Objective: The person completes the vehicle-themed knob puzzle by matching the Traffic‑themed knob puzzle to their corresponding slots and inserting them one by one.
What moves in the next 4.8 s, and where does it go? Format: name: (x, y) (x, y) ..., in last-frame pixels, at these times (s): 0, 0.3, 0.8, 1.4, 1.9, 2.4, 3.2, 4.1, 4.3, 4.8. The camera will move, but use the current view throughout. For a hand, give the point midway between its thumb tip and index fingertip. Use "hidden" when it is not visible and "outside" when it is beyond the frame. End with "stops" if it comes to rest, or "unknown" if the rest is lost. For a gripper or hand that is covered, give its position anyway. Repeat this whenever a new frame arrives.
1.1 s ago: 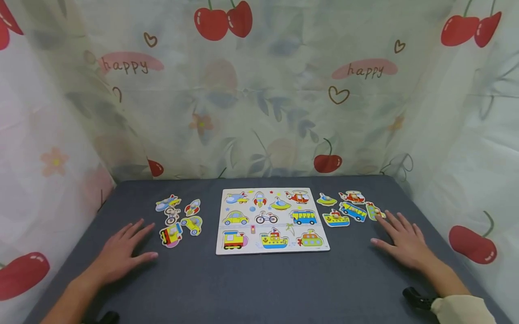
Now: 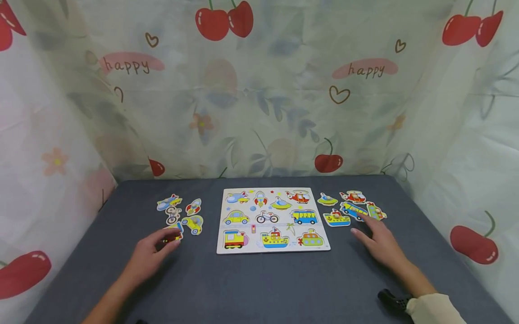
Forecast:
yellow and blue ship puzzle piece: (337, 219) (337, 219) (337, 219) (335, 219) (335, 218) (335, 219) (332, 220) (316, 223) (313, 225) (302, 228)
left hand: (183, 233) (190, 234) (204, 233) (217, 234) (224, 234) (227, 236) stops
right hand: (351, 219) (348, 215) (338, 213) (334, 214) (333, 214) (333, 213) (328, 214) (314, 217) (309, 218) (300, 222)

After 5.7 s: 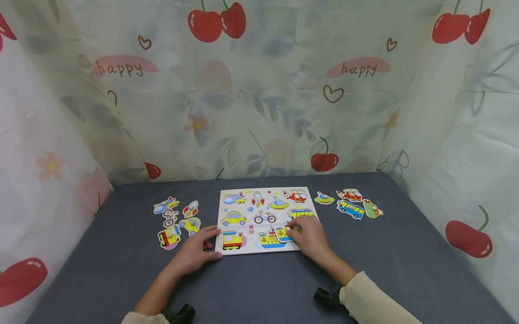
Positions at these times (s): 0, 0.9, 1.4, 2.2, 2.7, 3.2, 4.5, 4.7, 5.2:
yellow and blue ship puzzle piece: (289, 232) (276, 237) stops
right hand: (286, 226) (275, 231) (271, 231) (268, 230) (270, 233) (270, 233) (286, 216) (287, 214) (292, 210)

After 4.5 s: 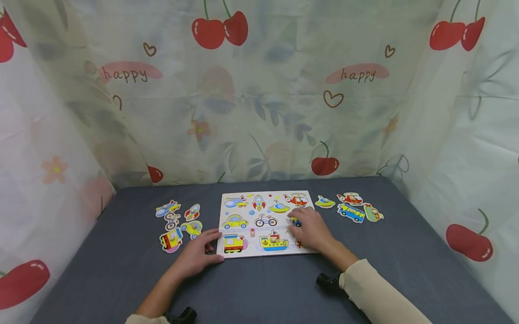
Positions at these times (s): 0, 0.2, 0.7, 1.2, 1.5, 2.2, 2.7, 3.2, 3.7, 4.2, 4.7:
yellow flying saucer puzzle piece: (324, 202) (324, 202) (324, 202) (324, 202) (324, 202) (324, 202) (324, 201) (324, 202) (320, 201) (311, 199) (303, 200)
right hand: (287, 219) (288, 217) (293, 213) (302, 208) (307, 205) (317, 200) (322, 198) (324, 198) (320, 196) (311, 194) (304, 195)

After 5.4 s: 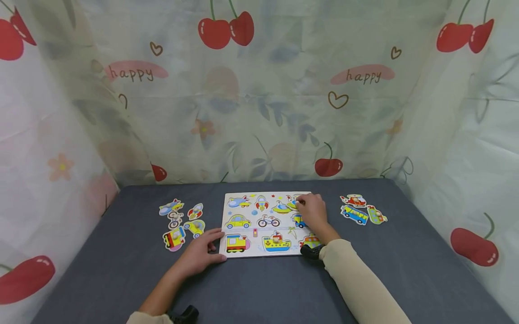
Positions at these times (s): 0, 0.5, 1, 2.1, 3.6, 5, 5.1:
yellow flying saucer puzzle piece: (294, 204) (289, 205) (284, 206) stops
right hand: (295, 199) (289, 200) (284, 201) (281, 203) (298, 208) (337, 208) (339, 209)

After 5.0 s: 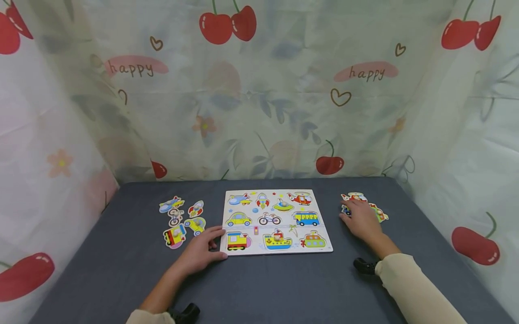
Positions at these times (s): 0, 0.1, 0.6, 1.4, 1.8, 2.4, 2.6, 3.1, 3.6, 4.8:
blue and yellow bus puzzle piece: (348, 212) (348, 212) (353, 212) (353, 212) (353, 211) (344, 213) (341, 213) (331, 214) (322, 216) (311, 216)
right hand: (339, 206) (341, 207) (347, 209) (351, 209) (349, 209) (340, 209) (337, 208) (327, 210) (319, 212) (308, 213)

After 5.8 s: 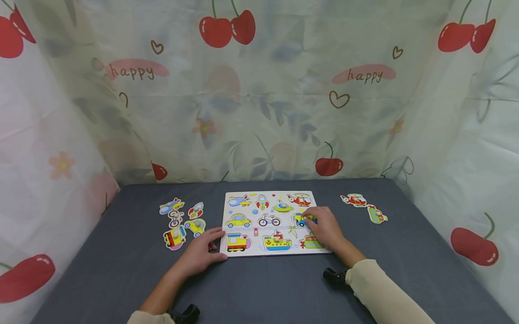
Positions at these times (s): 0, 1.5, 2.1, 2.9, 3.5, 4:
right hand: (301, 215) (328, 202) (346, 198) (351, 200) stops

